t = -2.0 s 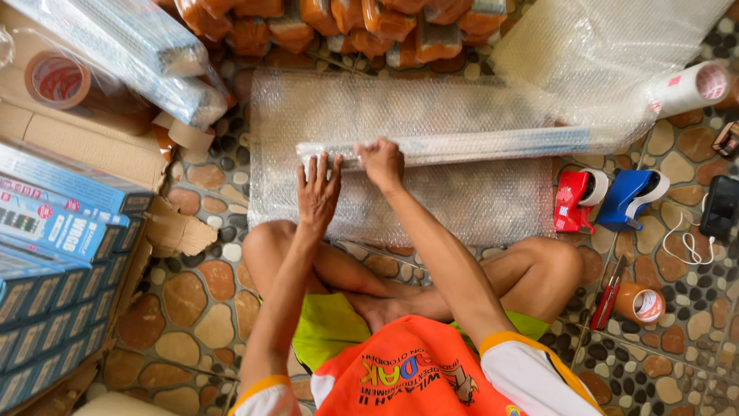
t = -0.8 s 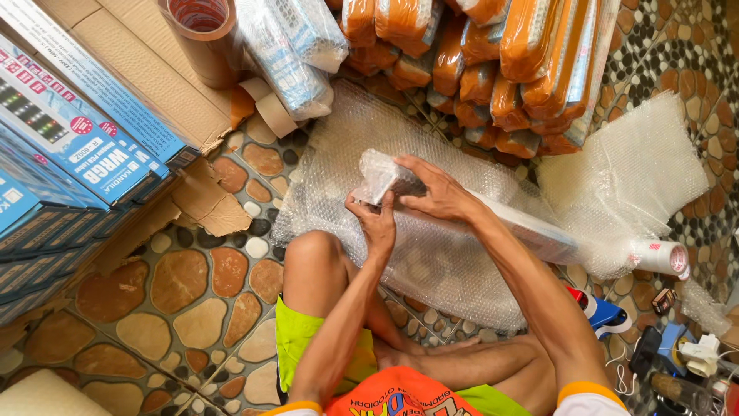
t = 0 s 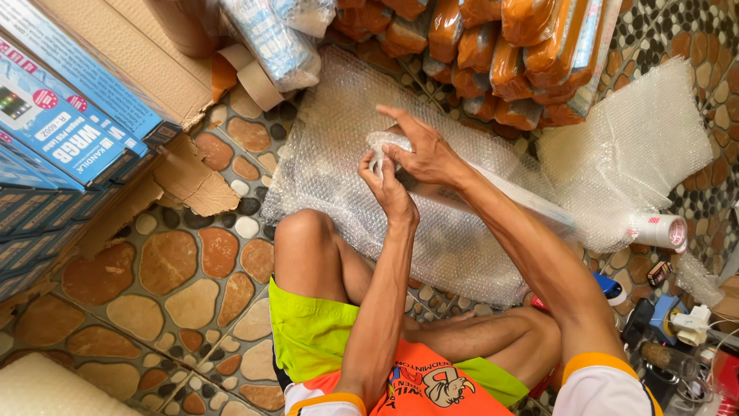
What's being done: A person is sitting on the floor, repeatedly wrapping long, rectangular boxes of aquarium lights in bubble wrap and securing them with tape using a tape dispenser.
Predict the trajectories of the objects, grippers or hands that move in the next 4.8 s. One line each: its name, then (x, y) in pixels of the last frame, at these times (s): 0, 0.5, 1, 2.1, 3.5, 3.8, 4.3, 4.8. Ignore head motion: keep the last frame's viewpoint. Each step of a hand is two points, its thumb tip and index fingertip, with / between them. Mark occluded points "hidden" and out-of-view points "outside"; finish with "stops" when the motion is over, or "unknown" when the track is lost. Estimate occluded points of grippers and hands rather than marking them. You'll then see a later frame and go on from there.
bubble-wrapped aquarium light box: (473, 187) (482, 192) (495, 203) (502, 213) (510, 225) (499, 219) (523, 228) (509, 222)
left hand: (386, 160)/(374, 155) (386, 172)/(376, 161) (385, 180)/(368, 174) (388, 204)/(371, 199) (393, 209)/(378, 200) (396, 212)/(383, 203) (412, 226)/(398, 212) (397, 212)/(365, 213)
right hand: (385, 154)/(376, 115) (374, 161)/(394, 161) (497, 208)/(499, 193) (560, 316)/(565, 321) (523, 234)/(529, 220) (584, 302)/(584, 303) (572, 317)/(566, 313) (554, 290)/(555, 290)

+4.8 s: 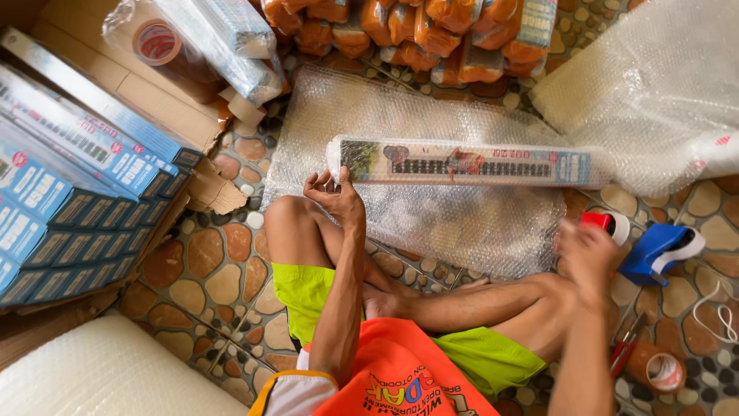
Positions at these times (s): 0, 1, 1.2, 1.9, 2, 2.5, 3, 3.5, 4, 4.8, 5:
bubble-wrapped aquarium light box: (462, 163) (444, 167) (437, 161) (493, 161) (508, 161) (512, 185) (492, 180) (500, 179) (498, 174) (498, 182) (478, 188)
left hand: (343, 174)/(318, 180) (318, 157)/(304, 145) (314, 169)/(311, 161) (576, 184)/(570, 159) (582, 179)/(580, 155) (598, 203)/(614, 183) (594, 205)/(601, 186) (588, 193)/(595, 195) (589, 193)/(596, 186) (584, 214)/(604, 200) (585, 216)/(601, 194)
right hand: (565, 235)/(570, 237) (484, 189)/(492, 186) (555, 204)/(544, 208) (577, 181)/(570, 199) (582, 182)/(578, 197) (571, 218)/(563, 207) (577, 209)/(585, 194) (571, 211)/(587, 202) (622, 262)/(631, 260) (586, 231)/(570, 238) (575, 220)/(556, 227)

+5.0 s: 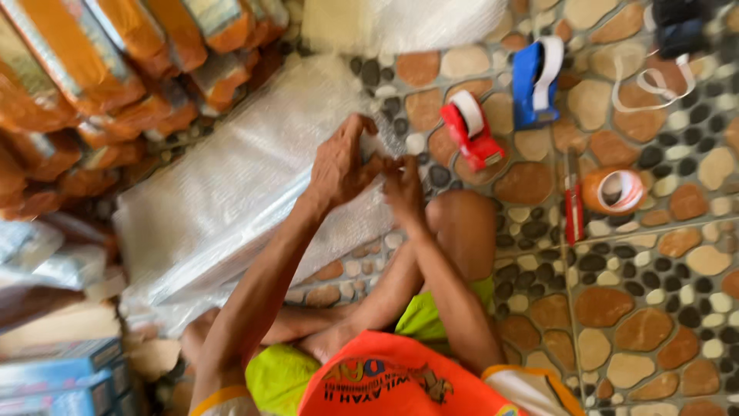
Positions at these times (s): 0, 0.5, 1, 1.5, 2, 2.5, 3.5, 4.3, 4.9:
bubble-wrapped aquarium light box: (268, 225) (256, 226) (249, 236) (252, 235) (278, 225) (284, 237) (3, 291) (3, 328) (3, 328)
bubble wrap sheet: (263, 191) (263, 191) (263, 191) (263, 191) (263, 191) (263, 191) (263, 191) (279, 175) (281, 182)
left hand: (384, 162)/(377, 131) (375, 168)/(365, 120) (373, 168)/(359, 111) (387, 201)/(359, 119) (366, 220)/(331, 151) (320, 255)/(296, 218) (19, 296)/(2, 275) (233, 239)/(195, 221) (181, 264)/(166, 275)
right hand: (394, 158)/(397, 166) (481, 142)/(489, 134) (500, 177)/(508, 177) (385, 170)/(400, 154) (417, 151)/(405, 154) (443, 177)/(430, 166) (324, 233)/(331, 190) (350, 236)/(363, 192) (343, 232)/(358, 196)

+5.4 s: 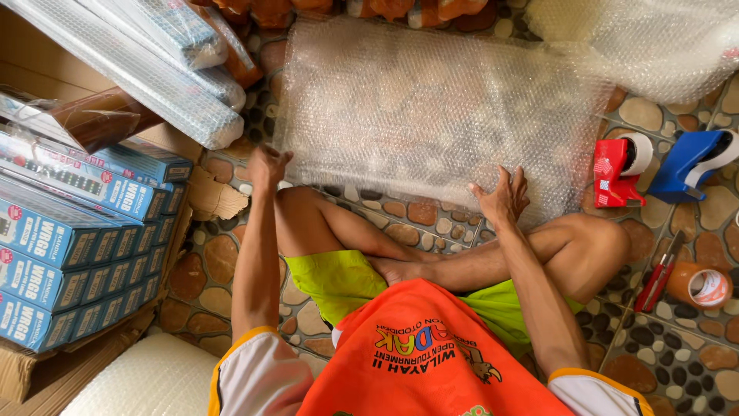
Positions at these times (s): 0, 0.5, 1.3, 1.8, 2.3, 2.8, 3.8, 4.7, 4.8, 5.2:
long blue and white aquarium light box: (104, 150) (52, 132) (143, 180) (313, 235) (446, 147) (447, 145) (448, 144) (444, 141) stops
bubble wrap sheet: (439, 118) (443, 119) (443, 119) (443, 119) (443, 119) (443, 119) (438, 120) (440, 107) (434, 106) (434, 100)
left hand: (303, 153)/(286, 157) (154, 152)/(105, 171) (228, 233)/(223, 248) (238, 256)/(269, 237) (339, 142)/(307, 145) (324, 133)/(302, 137) (312, 152)/(287, 148) (299, 127)/(286, 118) (332, 128)/(298, 115) (429, 174)/(432, 135)
right hand: (471, 190)/(501, 170) (478, 177)/(498, 167) (358, 232)/(361, 207) (430, 296)/(424, 255) (588, 164)/(610, 142) (573, 160)/(587, 164) (508, 206)/(516, 191) (520, 146)/(522, 152) (519, 147)/(522, 148) (554, 183)/(567, 151)

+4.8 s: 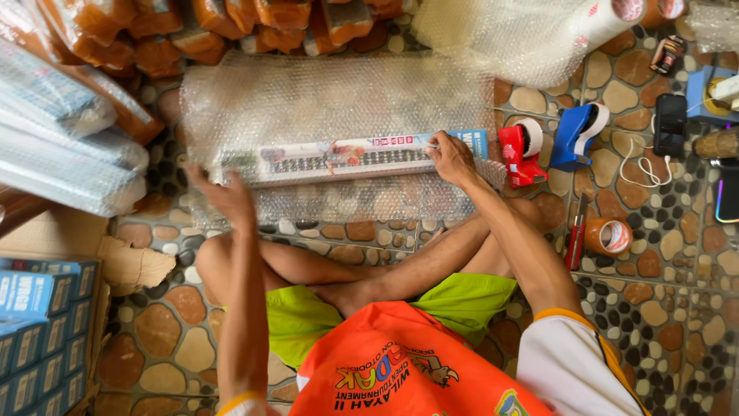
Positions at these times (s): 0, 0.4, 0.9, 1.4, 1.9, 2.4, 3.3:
long blue and white aquarium light box: (352, 156) (354, 154) (362, 148) (362, 149) (343, 133) (342, 123) (351, 135)
bubble wrap sheet: (341, 125) (339, 119) (351, 113) (356, 111) (338, 105) (330, 100) (349, 121)
left hand: (242, 166)/(201, 160) (352, 190)/(344, 153) (354, 183)/(346, 141) (281, 172)/(265, 137) (215, 151)/(198, 116) (366, 154)/(366, 104) (377, 170)/(378, 122)
right hand: (425, 148)/(429, 149) (463, 175)/(467, 144) (448, 177)/(457, 132) (459, 170)/(464, 134) (453, 144)/(459, 122) (425, 107)/(426, 86) (420, 162)/(419, 125)

